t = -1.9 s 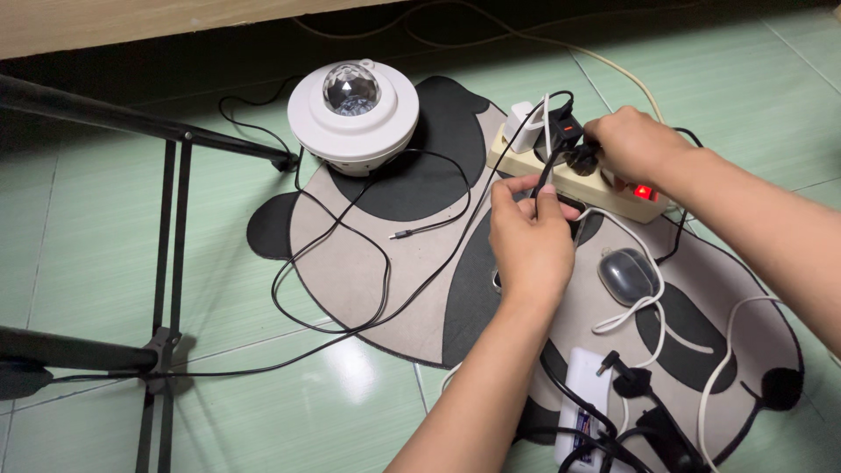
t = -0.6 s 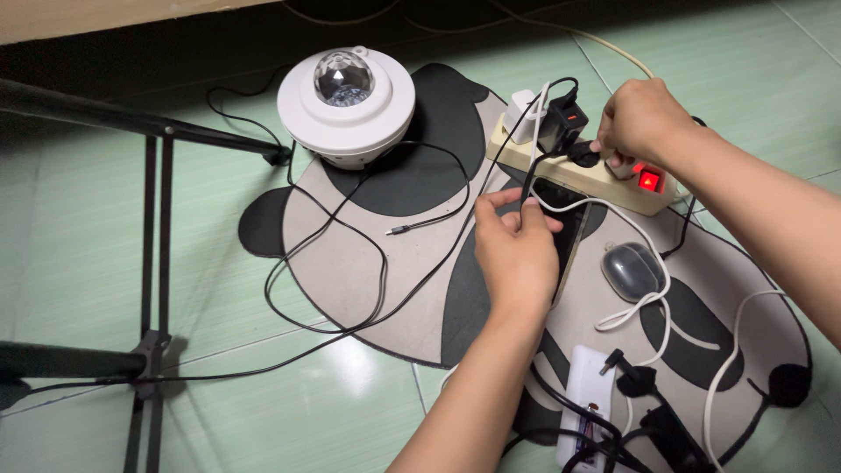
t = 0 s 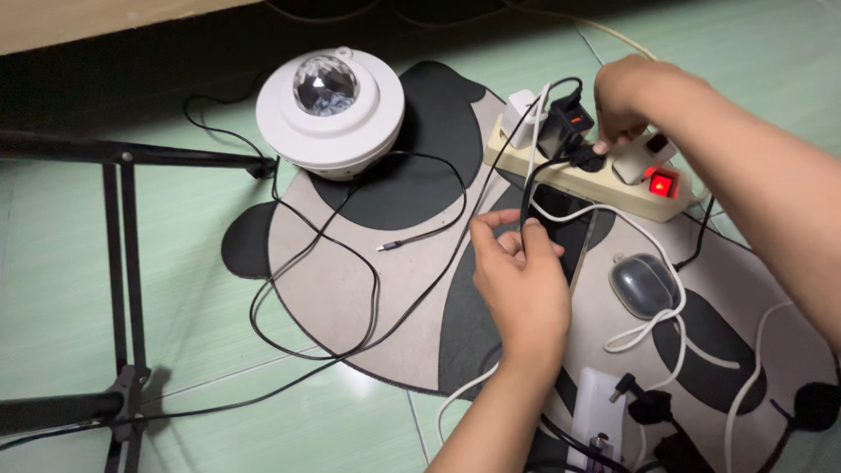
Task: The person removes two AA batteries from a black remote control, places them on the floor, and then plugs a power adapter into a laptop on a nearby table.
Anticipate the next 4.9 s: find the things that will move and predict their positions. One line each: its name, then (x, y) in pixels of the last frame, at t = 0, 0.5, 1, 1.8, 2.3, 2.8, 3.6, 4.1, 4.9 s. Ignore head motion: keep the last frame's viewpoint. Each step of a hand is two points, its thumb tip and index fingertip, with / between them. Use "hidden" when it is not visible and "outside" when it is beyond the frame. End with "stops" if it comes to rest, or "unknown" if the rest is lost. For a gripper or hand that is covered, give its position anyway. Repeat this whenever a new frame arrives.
black laptop power adapter with cable: (585, 158) (571, 161) (560, 164) outside outside outside outside outside outside
left hand: (533, 216)/(519, 212) (614, 185)/(596, 139) (619, 205)/(595, 180) (677, 450)/(679, 396) outside/(654, 467) (645, 423)/(606, 426) (624, 408)/(622, 385) (734, 448)/(744, 428) unknown
right hand: (606, 154)/(624, 141) (607, 150)/(611, 143) (598, 158)/(599, 146) (797, 290)/(801, 277) outside outside outside outside unknown

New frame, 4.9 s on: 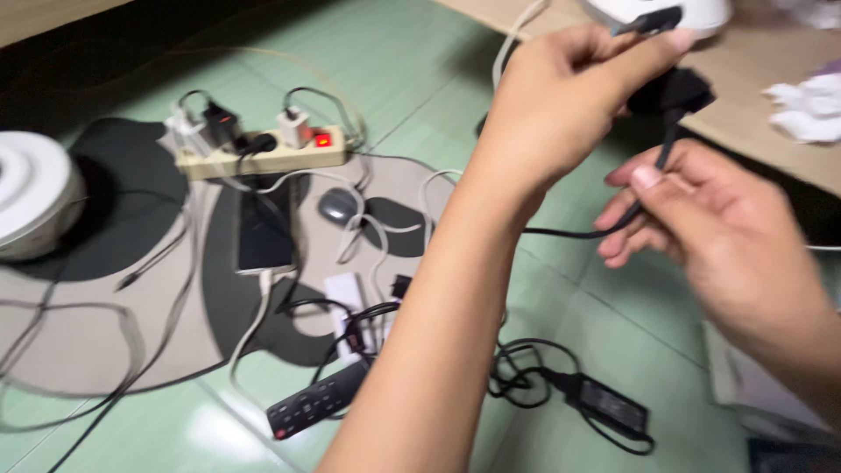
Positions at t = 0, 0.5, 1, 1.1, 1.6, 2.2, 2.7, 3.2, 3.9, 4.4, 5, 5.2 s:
black laptop power adapter with cable: (611, 406) (636, 392) (801, 305) (813, 296) outside outside outside outside outside outside stops
left hand: (667, 48)/(639, 82) outside/(827, 139) outside outside outside outside outside outside outside stops
right hand: (645, 172)/(614, 184) (802, 251)/(750, 260) outside outside outside outside outside outside outside outside outside outside

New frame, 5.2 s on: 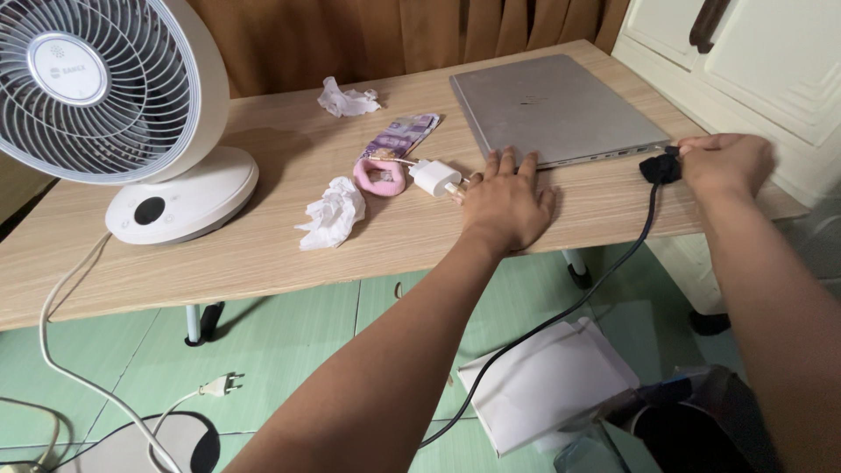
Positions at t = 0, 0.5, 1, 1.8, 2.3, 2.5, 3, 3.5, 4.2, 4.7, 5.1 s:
black laptop power adapter with cable: (585, 298) (585, 305) (584, 299) (577, 296) (576, 296) (579, 292) (576, 294) (583, 288) (583, 288) outside outside
left hand: (553, 189)/(529, 150) (556, 191)/(531, 152) (557, 191)/(532, 152) (555, 189)/(533, 151) (554, 188)/(531, 150) (555, 188)/(532, 149) (554, 188)/(532, 149) (549, 191)/(527, 166) (519, 178)/(510, 179) (508, 176)/(500, 180) (402, 182)/(400, 179)
right hand: (685, 150)/(684, 149) (678, 158)/(678, 151) (677, 162)/(668, 134) (669, 160)/(655, 136) (673, 157)/(658, 136) (672, 156)/(658, 132) (673, 153)/(659, 134) (676, 154)/(663, 132) (683, 167)/(667, 135) (679, 179)/(669, 141) (621, 166)/(639, 135)

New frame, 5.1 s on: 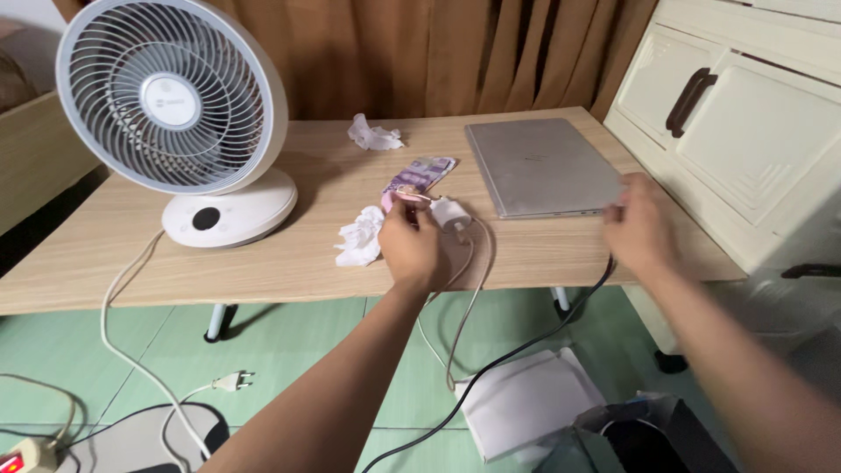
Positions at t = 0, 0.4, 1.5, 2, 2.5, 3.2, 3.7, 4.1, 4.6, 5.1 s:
black laptop power adapter with cable: (559, 328) (559, 328) (559, 328) (559, 328) (559, 328) (559, 328) (559, 328) (559, 328) (563, 322) (593, 299)
dark blue printed cardboard box: (631, 440) (631, 440) (631, 440) outside outside outside hidden hidden hidden hidden
left hand: (422, 208)/(420, 205) (380, 262)/(379, 255) (361, 379)/(366, 359) (385, 441)/(389, 417) (380, 454)/(382, 428) (252, 471)/(257, 444) outside/(121, 472) (224, 408)/(231, 391) (524, 258)/(509, 213) (585, 237)/(541, 200)
right hand: (606, 210)/(623, 185) (443, 251)/(496, 221) (510, 290)/(532, 287) (618, 451)/(660, 382) (640, 454)/(685, 420) (431, 392)/(481, 327) (255, 433)/(302, 356) (342, 357)/(366, 302) (607, 222)/(626, 208) (640, 209)/(651, 201)

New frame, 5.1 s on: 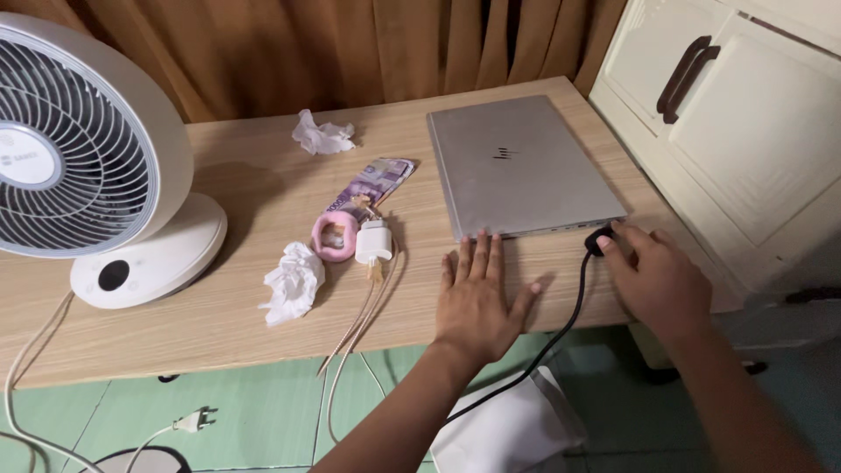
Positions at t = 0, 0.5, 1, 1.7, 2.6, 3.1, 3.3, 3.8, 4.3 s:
left hand: (536, 283)/(490, 233) (536, 285)/(491, 236) (504, 288)/(471, 245) (359, 344)/(331, 289) unknown
right hand: (603, 242)/(620, 227) (600, 247)/(614, 230) (599, 250)/(617, 243) (537, 274)/(555, 260) outside unknown

